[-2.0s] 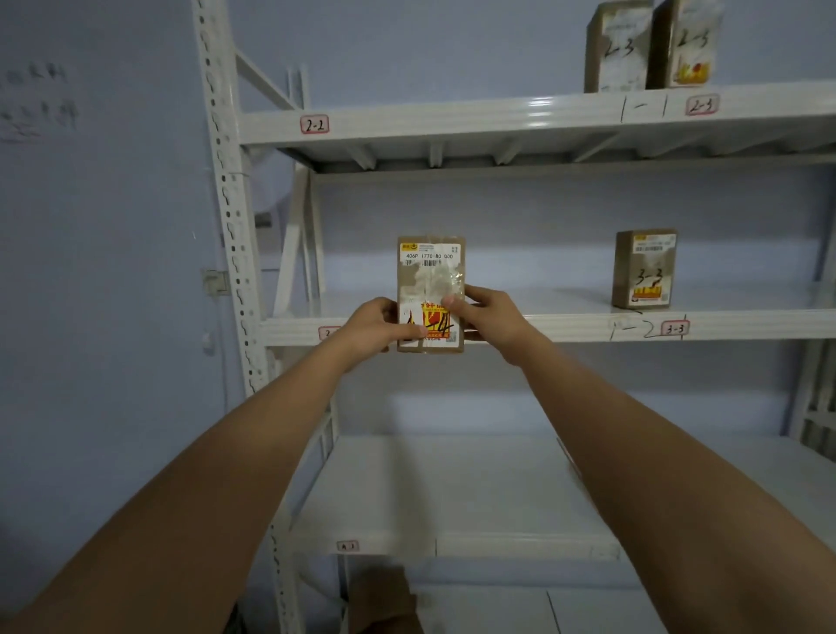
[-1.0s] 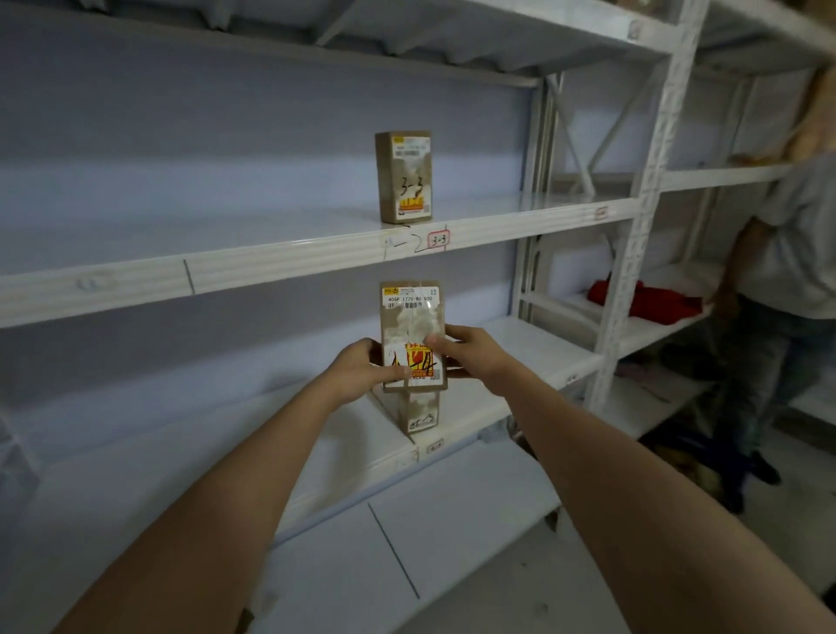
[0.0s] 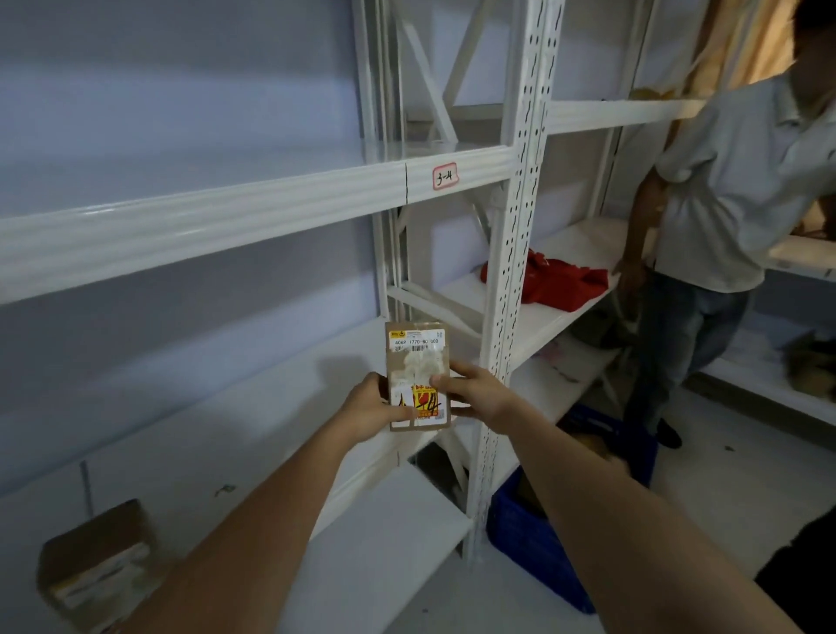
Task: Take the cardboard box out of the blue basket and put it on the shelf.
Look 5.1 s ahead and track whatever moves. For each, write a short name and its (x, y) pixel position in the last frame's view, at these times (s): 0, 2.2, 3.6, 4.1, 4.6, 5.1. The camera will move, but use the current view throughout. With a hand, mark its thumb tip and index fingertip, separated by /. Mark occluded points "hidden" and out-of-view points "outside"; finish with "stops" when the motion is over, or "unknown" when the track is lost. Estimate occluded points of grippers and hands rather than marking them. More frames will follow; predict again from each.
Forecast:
right hand: (430, 382)/(427, 366) outside unknown

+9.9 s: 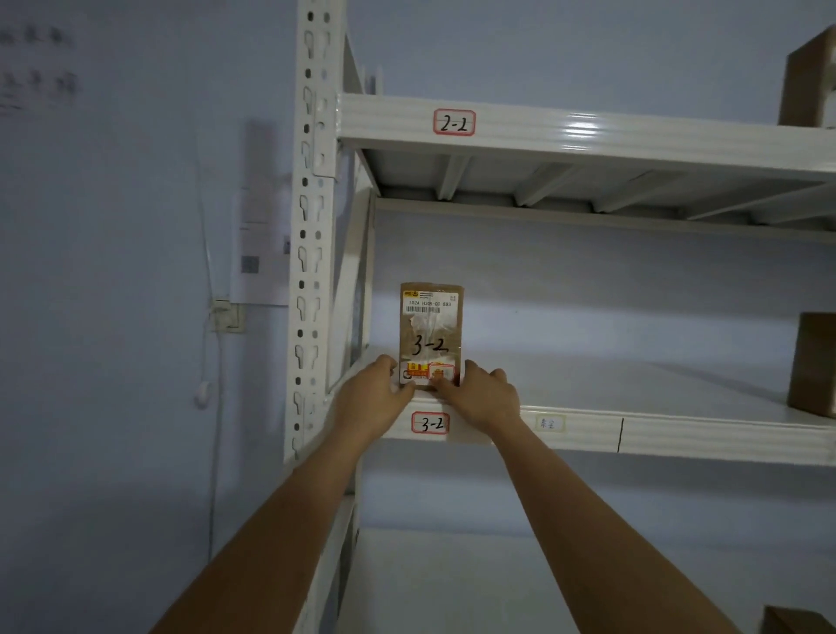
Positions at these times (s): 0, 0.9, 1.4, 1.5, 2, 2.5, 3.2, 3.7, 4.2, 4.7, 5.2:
left hand: (411, 379)/(397, 369) outside unknown
right hand: (437, 375)/(460, 382) outside outside outside outside outside outside outside unknown

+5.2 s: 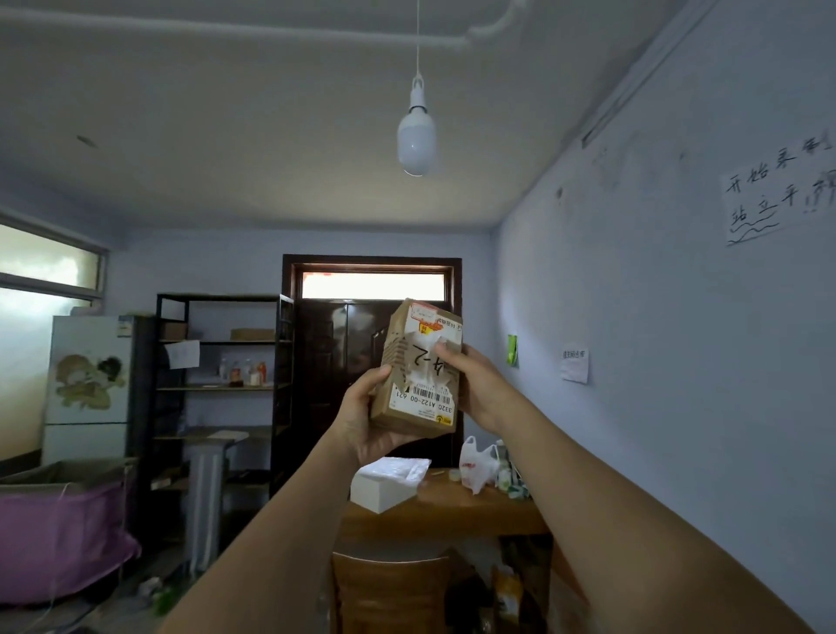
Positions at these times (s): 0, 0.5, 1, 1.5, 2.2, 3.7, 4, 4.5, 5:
cardboard box marked 4-2: (419, 367) (438, 340) (414, 377) (467, 364) (601, 414) hidden hidden hidden hidden
left hand: (405, 374)/(433, 373) (414, 345)/(391, 344) (431, 326)/(409, 304) (451, 395)/(445, 379) (580, 446)/(572, 423) unknown
right hand: (431, 348)/(425, 348) (468, 338)/(483, 344) (423, 377)/(422, 359) (489, 345)/(474, 341) (627, 392)/(621, 386) unknown

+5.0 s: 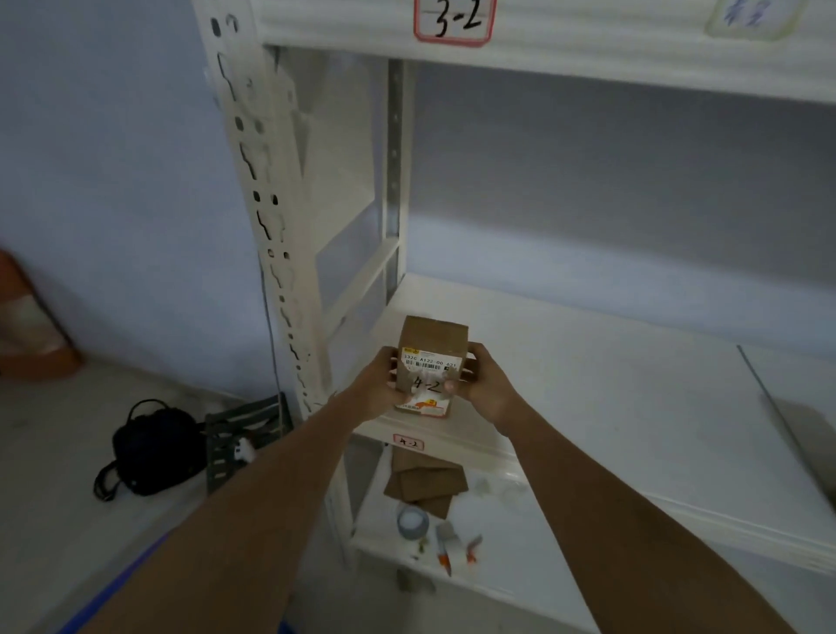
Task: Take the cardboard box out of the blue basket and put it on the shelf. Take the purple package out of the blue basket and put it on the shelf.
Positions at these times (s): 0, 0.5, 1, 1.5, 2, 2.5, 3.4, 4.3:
cardboard box marked 4-2: (430, 367) (417, 358) (384, 358) stops
left hand: (409, 402)/(399, 363) (402, 393)/(399, 354) (348, 454)/(354, 424) outside outside outside outside outside
right hand: (448, 396)/(452, 358) (438, 385)/(449, 354) (417, 456)/(411, 454) (127, 577)/(137, 580) outside outside outside outside

